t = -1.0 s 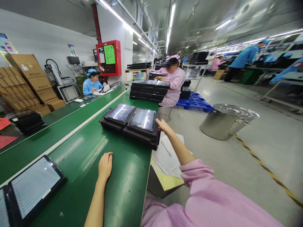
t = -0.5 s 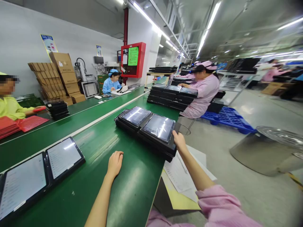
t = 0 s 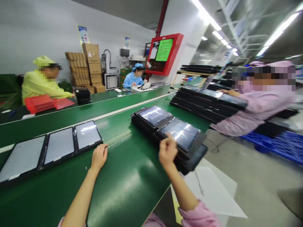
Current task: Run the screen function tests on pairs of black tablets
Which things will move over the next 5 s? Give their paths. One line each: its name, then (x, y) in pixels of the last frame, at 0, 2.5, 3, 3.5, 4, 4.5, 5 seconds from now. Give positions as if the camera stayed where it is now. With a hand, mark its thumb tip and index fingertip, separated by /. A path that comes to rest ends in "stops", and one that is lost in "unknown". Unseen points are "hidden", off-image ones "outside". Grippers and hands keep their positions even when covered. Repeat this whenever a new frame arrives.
black tray with three tablets: (60, 145) (95, 192) (92, 190) (91, 184) (95, 198) (93, 204) (93, 204)
left hand: (106, 149)/(109, 148) (12, 194)/(29, 188) (2, 203)/(27, 203) (3, 207)/(25, 209) outside/(28, 197) outside/(22, 202) outside/(23, 202)

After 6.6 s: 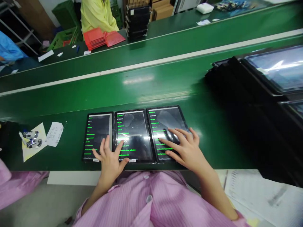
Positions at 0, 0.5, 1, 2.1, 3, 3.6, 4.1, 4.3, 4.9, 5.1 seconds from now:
left hand: (130, 157)/(123, 140) (100, 154)/(86, 140) (132, 150)/(121, 133) (93, 136)/(91, 131) (99, 135)/(99, 128) (104, 121)/(103, 116) (111, 110)/(111, 107) (116, 104)/(114, 110) (149, 106)/(140, 114) (149, 102)/(142, 111)
right hand: (167, 148)/(161, 140) (174, 142)/(169, 130) (170, 141)/(167, 131) (156, 135)/(151, 128) (164, 122)/(161, 113) (141, 124)/(138, 113) (184, 107)/(173, 114) (188, 103)/(175, 110) (183, 98)/(170, 102) (179, 99)/(172, 108)

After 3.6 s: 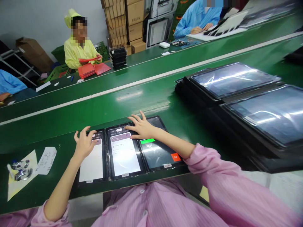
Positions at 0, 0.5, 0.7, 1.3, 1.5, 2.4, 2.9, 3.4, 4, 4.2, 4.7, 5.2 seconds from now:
left hand: (96, 138)/(95, 134) (102, 128)/(102, 125) (106, 122)/(105, 127) (134, 120)/(129, 128) (132, 117)/(130, 125) unknown
right hand: (130, 137)/(126, 127) (159, 117)/(155, 124) (163, 114)/(156, 121) (159, 110)/(152, 114) (156, 112)/(154, 119) (155, 116)/(155, 111) (158, 135)/(153, 123) (132, 149)/(128, 135) (135, 157)/(133, 144) (146, 150)/(145, 139) (166, 131)/(166, 128) (165, 130)/(164, 125)

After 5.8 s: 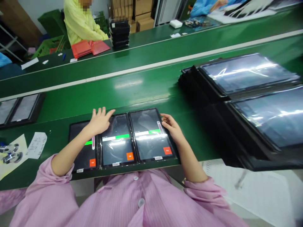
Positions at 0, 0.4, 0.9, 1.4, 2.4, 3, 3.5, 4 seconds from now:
left hand: (109, 121)/(112, 110) (121, 131)/(129, 123) (120, 131)/(128, 123) (122, 131)/(128, 116) (104, 168)/(104, 162) (106, 167)/(107, 165) (82, 171)/(66, 169) (110, 174)/(105, 164)
right hand: (161, 122)/(160, 115) (162, 122)/(162, 114) (162, 122)/(163, 113) (162, 122)/(164, 113) (138, 161)/(137, 152) (135, 161)/(136, 150) (138, 162)/(139, 154) (139, 162)/(142, 155)

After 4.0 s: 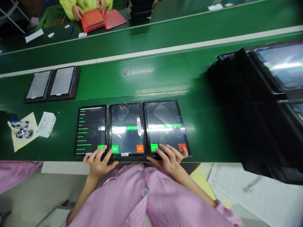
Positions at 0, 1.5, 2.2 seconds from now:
left hand: (118, 161)/(114, 151) (132, 106)/(136, 99) (143, 111)/(142, 111)
right hand: (149, 154)/(153, 148) (181, 106)/(177, 106) (180, 106)/(185, 102)

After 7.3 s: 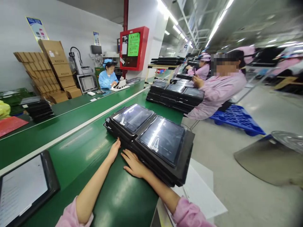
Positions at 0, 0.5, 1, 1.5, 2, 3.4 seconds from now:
black tray with three tablets: (140, 142) (155, 114) (158, 105) (158, 105) (158, 105) hidden
black tray with two dark tablets: (148, 127) (159, 104) (158, 100) (158, 100) (158, 100) hidden
stack of black tablet trays: (140, 151) (154, 123) (160, 115) stops
black tray with two lit tablets: (17, 192) (17, 192) (17, 192) (41, 173) (49, 221) outside
left hand: (121, 138)/(121, 135) (130, 144)/(130, 142) unknown
right hand: (123, 165)/(120, 151) (142, 130)/(141, 123) (125, 126)/(126, 122) (71, 157)/(76, 158) (97, 191)/(96, 182) outside

